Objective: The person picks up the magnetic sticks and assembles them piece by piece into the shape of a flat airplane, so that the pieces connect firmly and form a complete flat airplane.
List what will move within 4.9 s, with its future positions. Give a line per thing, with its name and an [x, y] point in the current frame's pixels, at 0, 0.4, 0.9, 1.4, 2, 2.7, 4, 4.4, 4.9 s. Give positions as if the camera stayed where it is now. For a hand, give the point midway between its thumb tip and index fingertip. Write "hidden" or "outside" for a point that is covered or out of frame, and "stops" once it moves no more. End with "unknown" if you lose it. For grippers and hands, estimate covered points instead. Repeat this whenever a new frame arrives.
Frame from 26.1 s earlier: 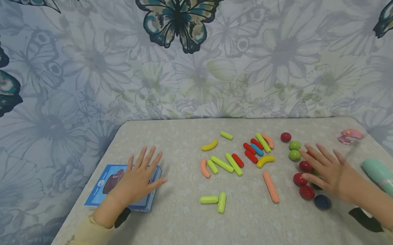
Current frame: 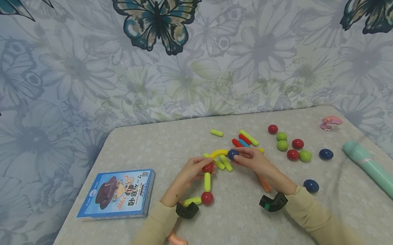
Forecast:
peach curved magnetic stick: [176, 240] [174, 239] [172, 240] [170, 239] [170, 238] [168, 239] [167, 240] stops
short lime green magnetic stick: [193, 201] [197, 201] [191, 203] [190, 204] [189, 204] [187, 205] stops
short lime green magnetic stick: [208, 182] [207, 182] [205, 183] [205, 183] [203, 182] [200, 183] [199, 183] [199, 183] [200, 187]
red magnetic ball: [208, 167] [207, 166] [205, 168] [205, 169] [203, 168] [199, 169] [197, 170] [197, 170] [200, 173]
yellow curved magnetic stick: [219, 152] [217, 153] [210, 159] [217, 153] [215, 152] [211, 152] [202, 161] [201, 162] [204, 164]
dark blue magnetic ball: [233, 155] [232, 154] [227, 154] [229, 155] [226, 155] [222, 154] [220, 155] [220, 155] [223, 158]
long lime green magnetic stick: [226, 163] [226, 163] [226, 163] [226, 163] [226, 163] [226, 162] [227, 175] [224, 175] [225, 178]
left hand: [208, 161] [209, 155] [219, 151] [221, 153] [219, 153] [214, 153] [212, 153] [213, 154] [216, 156]
right hand: [229, 153] [229, 153] [225, 153] [248, 159] [252, 173] [220, 164] [225, 181] [220, 178] [221, 178]

